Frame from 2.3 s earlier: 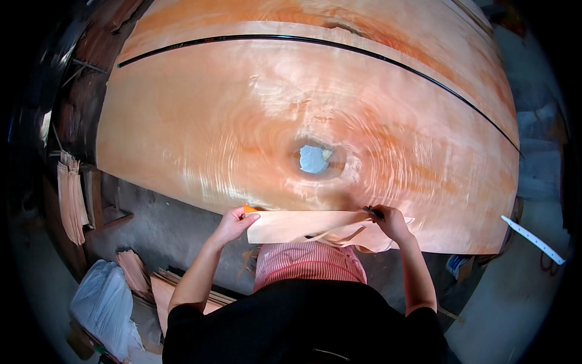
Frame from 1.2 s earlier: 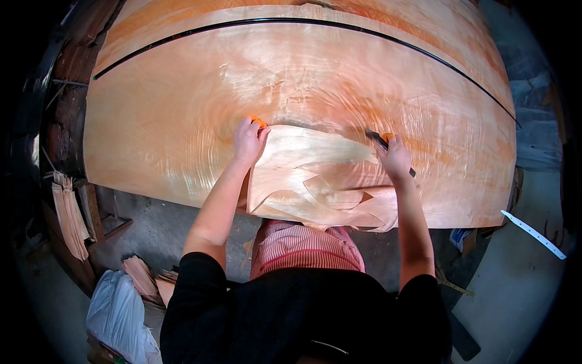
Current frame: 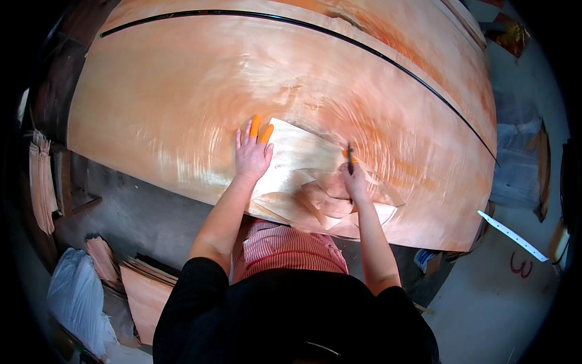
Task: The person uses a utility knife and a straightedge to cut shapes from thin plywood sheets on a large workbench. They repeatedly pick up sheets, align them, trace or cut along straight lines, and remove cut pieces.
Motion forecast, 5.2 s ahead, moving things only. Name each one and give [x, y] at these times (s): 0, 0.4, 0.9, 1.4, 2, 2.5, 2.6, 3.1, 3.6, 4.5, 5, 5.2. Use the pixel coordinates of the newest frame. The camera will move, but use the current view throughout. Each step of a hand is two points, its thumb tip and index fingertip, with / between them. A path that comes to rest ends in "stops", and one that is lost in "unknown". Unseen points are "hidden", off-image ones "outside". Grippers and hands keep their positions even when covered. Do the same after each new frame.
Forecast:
black utility knife: [350, 162] [279, 150] [277, 158] [296, 173] [357, 159] [295, 138] [292, 133] [300, 129] [325, 141] [338, 180] [340, 181] [358, 167]
left hand: [271, 146]/[269, 128] [265, 142]/[261, 123] [267, 143]/[268, 124] [275, 147]/[268, 126] [273, 149]/[267, 127] [275, 148]/[266, 126] [276, 147]/[265, 124] [277, 147]/[269, 128] [278, 147]/[277, 128] [294, 154]/[298, 136] [289, 157]/[288, 140] [294, 156]/[298, 138]
right hand: [344, 167]/[343, 167] [284, 163]/[283, 160] [280, 173]/[282, 169] [307, 184]/[306, 183] [374, 164]/[356, 162] [308, 140]/[305, 139] [304, 135]/[301, 135] [313, 133]/[309, 131] [335, 147]/[328, 139] [340, 192]/[341, 192] [340, 193]/[344, 190] [355, 175]/[361, 176]

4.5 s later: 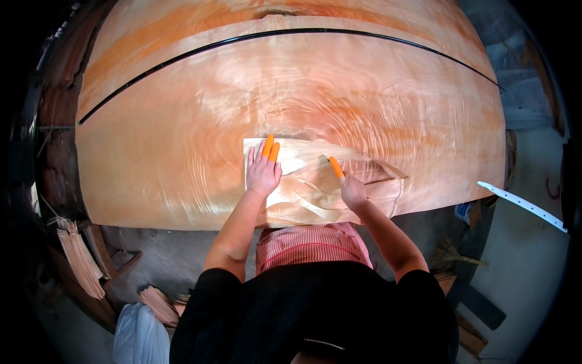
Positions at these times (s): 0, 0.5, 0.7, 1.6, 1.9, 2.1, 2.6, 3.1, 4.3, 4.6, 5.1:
scrap veneer sheet with cut-outs: [318, 184] [312, 181] [318, 180] [312, 180] [307, 189] [302, 200] [272, 217] [227, 275] [234, 249] stops
black utility knife: [336, 169] [340, 169] [351, 151] [318, 160] [318, 159] [320, 161] [313, 158] [359, 156] [514, 188] [515, 191] [471, 147]
white perforated tape strip: [524, 203] [524, 203] [524, 203] [524, 203] [524, 203] [524, 203] [524, 203] [524, 203] [555, 198] [530, 198] [469, 154]
left hand: [279, 164]/[276, 146] [277, 167]/[271, 151] [281, 165]/[278, 147] [282, 164]/[279, 146] [294, 198]/[293, 178] [289, 212]/[289, 204] [242, 248]/[240, 245] [220, 267]/[213, 268] [259, 244]/[255, 240] [264, 243]/[260, 239] [261, 244]/[256, 243]
right hand: [342, 181]/[344, 180] [343, 182]/[347, 177] [351, 160]/[358, 158] [317, 165]/[322, 161] [316, 164]/[320, 156] [315, 161]/[318, 155] [318, 164]/[318, 160] [358, 144]/[355, 148] [528, 183]/[526, 163] [527, 184]/[523, 168] [479, 134]/[475, 128]

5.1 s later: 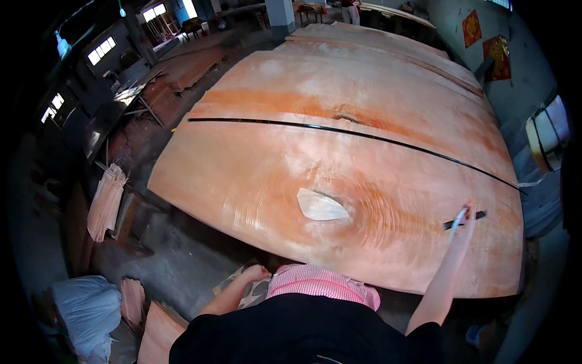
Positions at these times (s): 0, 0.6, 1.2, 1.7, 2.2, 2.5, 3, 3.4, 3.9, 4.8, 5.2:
black utility knife: [465, 219] [345, 237] [348, 250] [357, 235] [367, 236] [366, 235] [332, 205] [337, 218] [342, 234] [309, 210] [314, 223]
white perforated tape strip: [459, 219] [327, 231] [336, 240] [348, 223] [358, 234] [352, 221] [321, 203] [322, 211] [329, 226] [299, 205] hidden
left hand: [271, 276]/[267, 276] [327, 241]/[329, 235] [327, 231]/[329, 214] [337, 240]/[341, 221] [340, 238]/[347, 221] [311, 214]/[313, 198] [316, 220]/[317, 204] [315, 213]/[319, 205] [316, 222]/[320, 213] [294, 216]/[294, 199] [296, 219]/[298, 201]
right hand: [471, 205]/[468, 202] [337, 233]/[335, 225] [339, 251]/[338, 256] [349, 236]/[349, 242] [361, 242]/[364, 246] [356, 231]/[355, 235] [325, 209]/[326, 214] [325, 214]/[327, 219] [332, 232]/[332, 238] [300, 206]/[300, 211] [306, 218]/[305, 228]

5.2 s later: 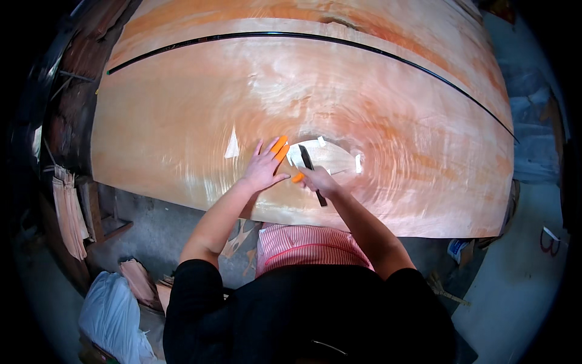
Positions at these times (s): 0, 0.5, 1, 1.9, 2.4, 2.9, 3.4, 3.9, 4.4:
black utility knife: [312, 174] [363, 199] [343, 194] [303, 171] [303, 171] [303, 169] [301, 168] [303, 169] [322, 174]
left hand: [290, 175]/[288, 148] [287, 181]/[287, 159] [285, 164]/[285, 148] [284, 155]/[287, 141] [286, 156]/[287, 142] [286, 156]/[287, 142] [284, 155]/[287, 142] [284, 155]/[286, 143] [290, 142]/[269, 121]
right hand: [301, 169]/[301, 181] [355, 190]/[349, 196] [335, 191]/[333, 193] [307, 182]/[306, 182] [306, 182]/[304, 181] [307, 182]/[308, 181] [311, 182]/[310, 178] [309, 182]/[308, 180] [325, 186]/[323, 186]

